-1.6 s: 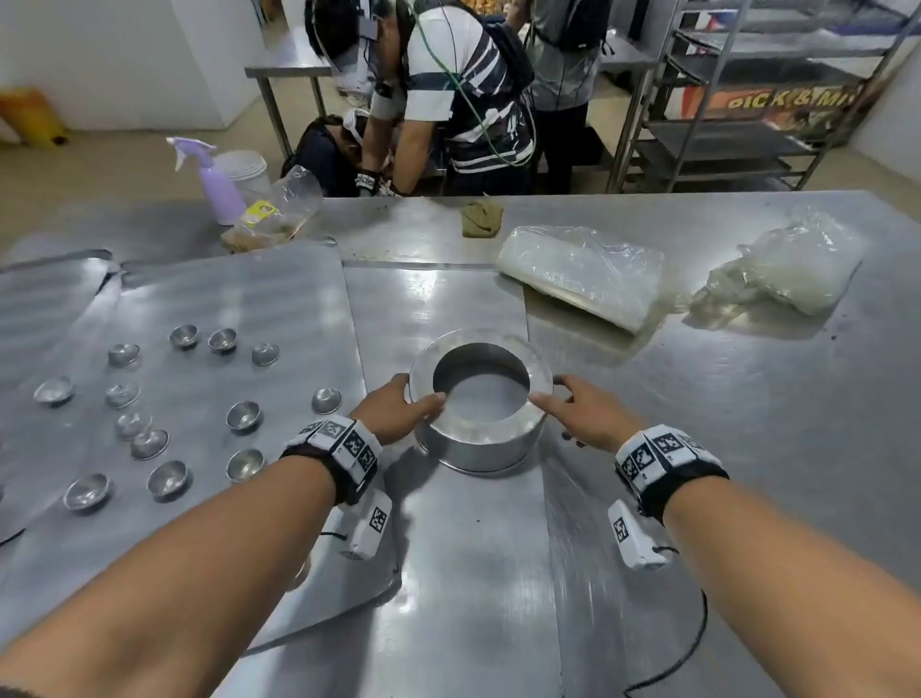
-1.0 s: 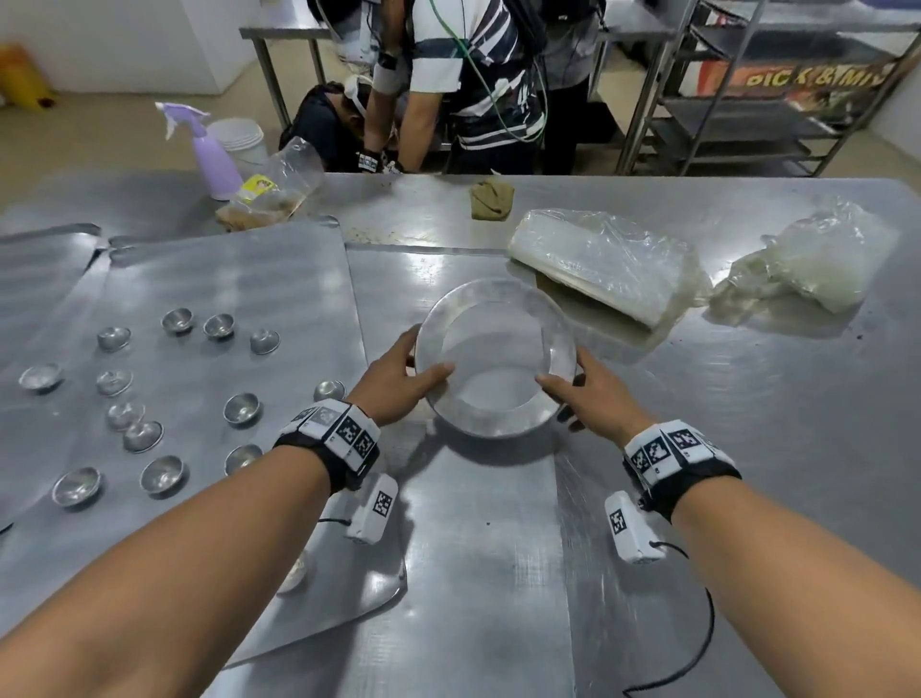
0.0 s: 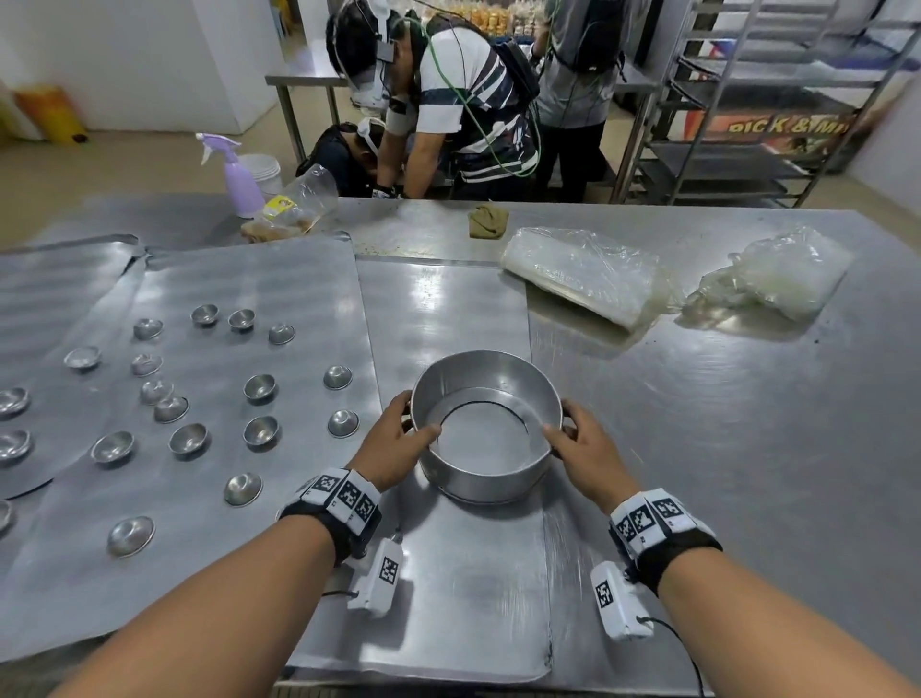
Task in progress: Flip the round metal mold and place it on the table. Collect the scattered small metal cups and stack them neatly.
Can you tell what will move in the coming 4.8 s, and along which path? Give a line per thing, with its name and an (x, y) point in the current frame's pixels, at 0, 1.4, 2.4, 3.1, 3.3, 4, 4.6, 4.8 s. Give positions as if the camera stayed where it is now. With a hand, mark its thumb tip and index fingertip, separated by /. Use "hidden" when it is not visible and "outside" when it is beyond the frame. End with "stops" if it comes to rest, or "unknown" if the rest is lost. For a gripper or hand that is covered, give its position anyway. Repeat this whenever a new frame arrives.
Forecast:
round metal mold: (485, 425) (447, 443) stops
flat round metal disc: (29, 439) (29, 439) (29, 439) outside outside outside outside outside
small metal cup: (12, 446) (12, 446) (12, 446) (12, 446) outside hidden hidden hidden
small metal cup: (12, 402) (12, 402) (12, 402) (12, 402) outside outside (15, 425) hidden
left hand: (442, 428)/(431, 400) (83, 474)/(83, 485) outside outside outside outside outside outside
right hand: (539, 421)/(539, 401) (150, 455)/(169, 447) (57, 434)/(92, 400) outside outside outside outside/(2, 421) outside

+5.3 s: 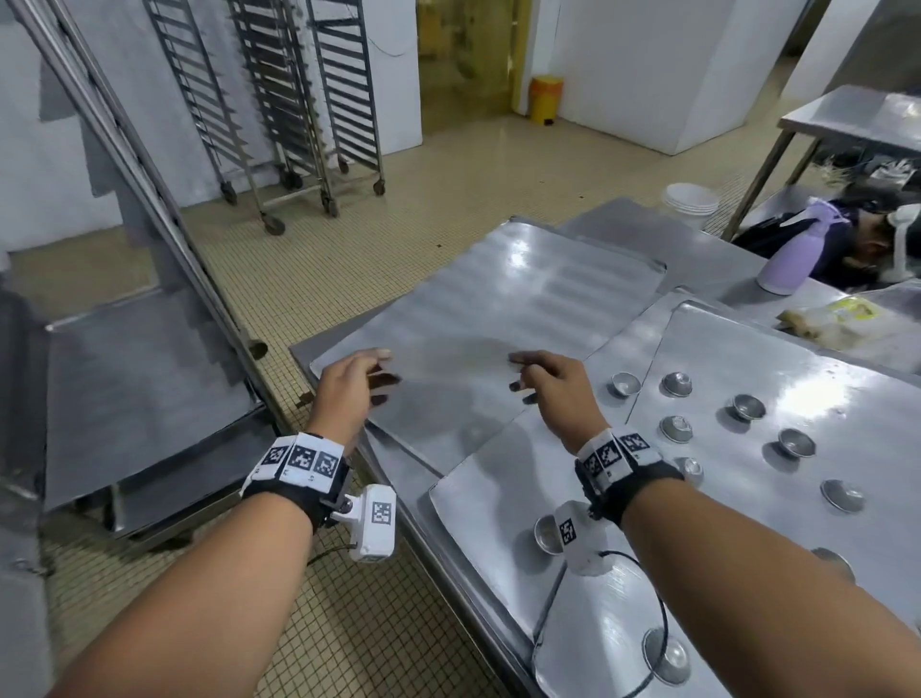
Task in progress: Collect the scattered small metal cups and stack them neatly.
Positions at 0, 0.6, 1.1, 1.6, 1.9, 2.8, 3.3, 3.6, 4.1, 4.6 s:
flat round metal disc: (449, 371) (565, 458) outside outside outside outside outside outside outside outside
left hand: (371, 356)/(393, 354) (512, 433)/(512, 407) (883, 649)/(879, 605) outside outside outside outside outside outside outside
right hand: (530, 372)/(508, 364) (627, 455)/(645, 430) outside outside outside outside outside unknown

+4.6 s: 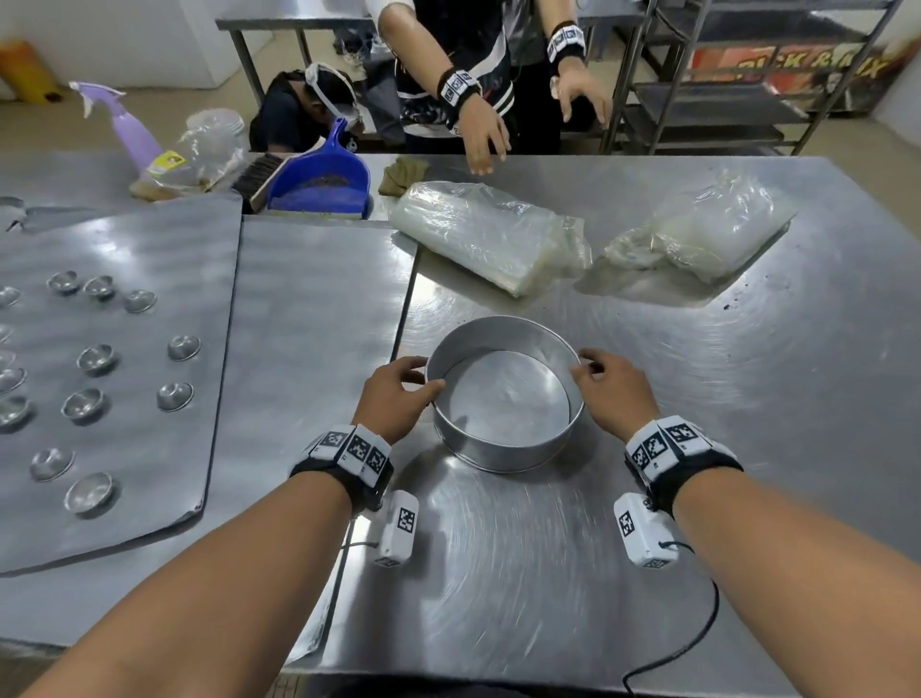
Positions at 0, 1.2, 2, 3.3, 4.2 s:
round metal mold: (505, 393) (385, 412) stops
small metal cup: (50, 462) (50, 462) (30, 466) outside outside
small metal cup: (89, 494) (89, 494) (83, 480) (88, 485) (98, 462)
left hand: (443, 378)/(430, 359) outside (31, 480)/(29, 451) outside outside
right hand: (573, 364)/(576, 355) (41, 523)/(73, 458) (46, 497)/(100, 455) (71, 509)/(97, 477) (77, 490)/(107, 444)

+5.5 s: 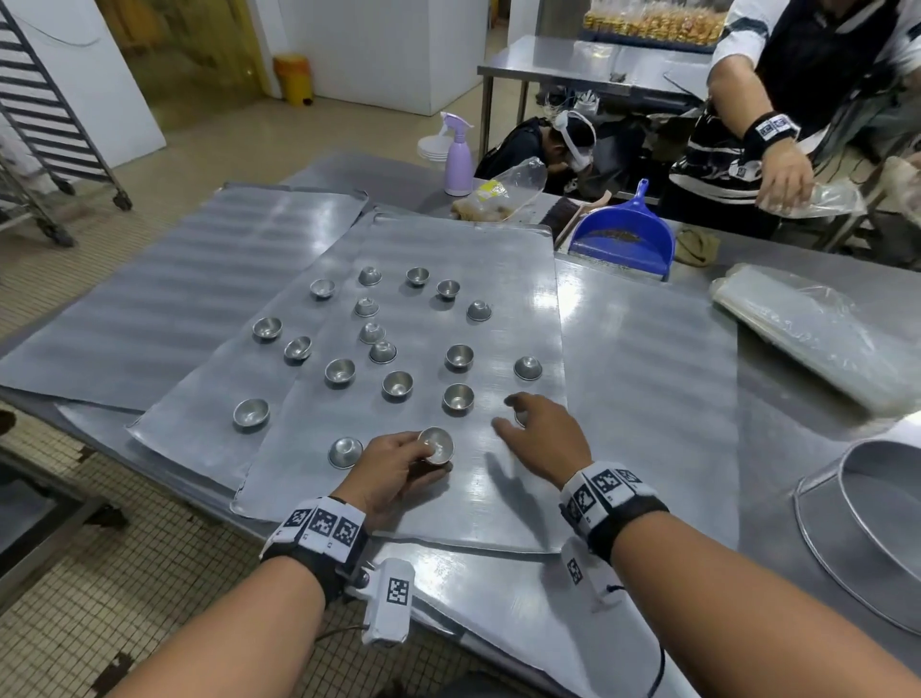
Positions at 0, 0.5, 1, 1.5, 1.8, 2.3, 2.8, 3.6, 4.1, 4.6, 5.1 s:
small metal cup: (435, 448) (441, 435) (448, 445) (436, 462) (429, 472) (398, 458) (299, 469) (313, 443) (327, 434) (345, 428) (382, 412)
small metal cup: (435, 445) (441, 433) (448, 444) (435, 461) (429, 470) hidden hidden hidden hidden hidden hidden
small metal cup: (529, 415) (528, 415) (522, 420) (499, 449) (502, 451) (399, 453) (299, 466) (314, 442) (328, 433) (346, 427) hidden
small metal cup: (345, 452) (345, 452) (345, 452) (345, 452) (345, 452) (345, 452) (345, 452) (387, 440) (393, 442) (368, 413) (385, 414)
left hand: (435, 448)/(444, 447) (445, 438)/(450, 434) (450, 448)/(455, 445) (439, 468)/(443, 464) (430, 478)/(435, 476) (352, 425)/(395, 447) (294, 465)/(308, 466) (303, 443)/(315, 440) (318, 435)/(332, 435) (321, 408)/(342, 422) (366, 399)/(380, 411)
right hand: (493, 420)/(503, 403) (527, 427)/(527, 407) (521, 425)/(523, 416) (490, 465)/(500, 456) (493, 469)/(498, 428) (386, 474)/(390, 427) (359, 438)/(358, 418) (376, 448)/(376, 440) (373, 453)/(390, 410) (339, 430)/(362, 394) (443, 390)/(457, 368)

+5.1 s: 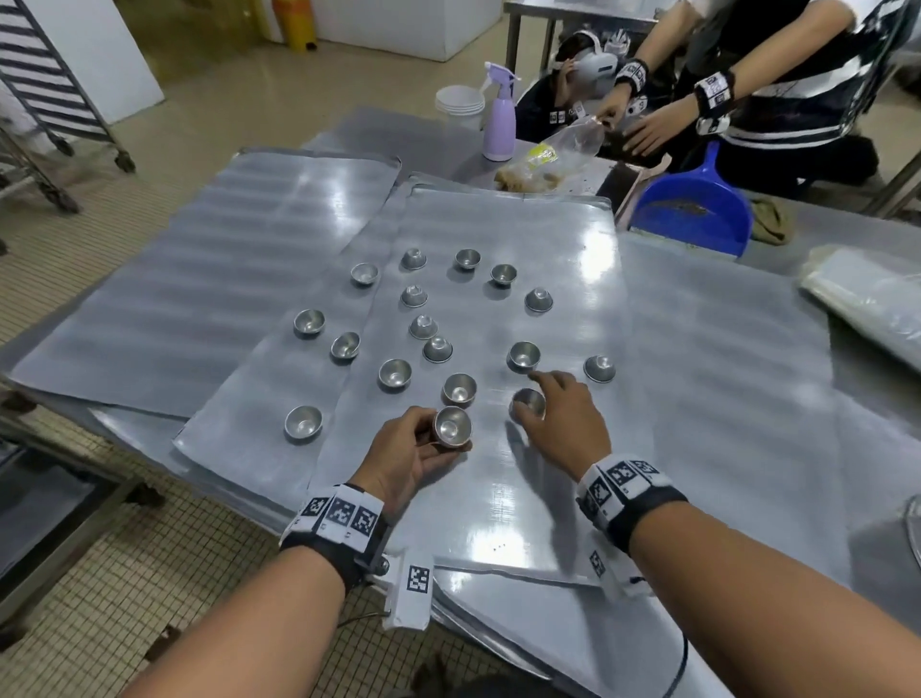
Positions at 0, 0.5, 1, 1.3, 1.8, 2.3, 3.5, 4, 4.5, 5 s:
small metal cup: (452, 427) (465, 432) (447, 435) (436, 435) (426, 431) (414, 422) (385, 424) (335, 447) (236, 484) (222, 489)
small metal cup: (528, 404) (529, 412) (507, 411) (458, 410) (428, 429) (416, 421) (388, 421) hidden hidden hidden
small metal cup: (459, 389) (459, 389) (459, 389) (459, 389) (459, 389) (459, 390) (403, 394) (335, 444) (240, 479) (227, 485)
left hand: (434, 413)/(448, 425) (454, 435)/(467, 435) (435, 435)/(449, 436) (415, 413)/(430, 426) (419, 431)/(431, 435) (411, 422)/(418, 420) (342, 384)/(392, 416) (321, 434)/(340, 438) (191, 460)/(235, 470) (214, 484)/(229, 483)
right hand: (517, 401)/(529, 373) (521, 421)/(530, 401) (489, 424)/(505, 399) (440, 429)/(456, 388) (453, 428)/(456, 393) (461, 398)/(473, 354) (389, 413)/(399, 375) (320, 456)/(332, 410) (289, 435)/(298, 390) (296, 434)/(305, 427)

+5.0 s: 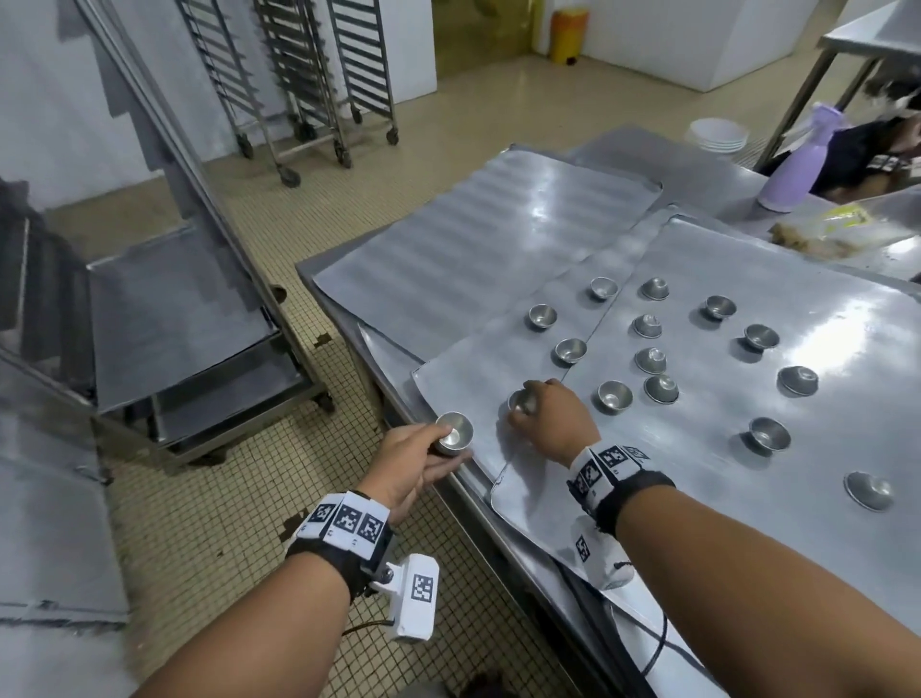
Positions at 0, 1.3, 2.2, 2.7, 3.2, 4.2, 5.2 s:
small metal cup: (452, 433) (711, 473) (759, 489) (757, 498) (743, 492) (664, 457) (662, 452)
small metal cup: (522, 403) (709, 470) (749, 487) (748, 496) (735, 490) hidden hidden
small metal cup: (869, 491) (869, 491) (869, 497) (853, 538) (836, 538) (669, 455) (664, 451)
small metal cup: (767, 435) (767, 435) (767, 435) (767, 435) (767, 435) (767, 435) (762, 453)
left hand: (450, 427)/(457, 431) (707, 453)/(715, 471) (760, 468)/(765, 482) (761, 477)/(763, 492) (746, 475)/(746, 490) (666, 428)/(669, 454) (665, 425)/(666, 442)
right hand: (514, 413)/(520, 410) (730, 477)/(744, 442) (860, 505)/(880, 498) (819, 540)/(846, 522) (807, 538)/(835, 519) (675, 461)/(691, 433) (748, 458)/(757, 443)

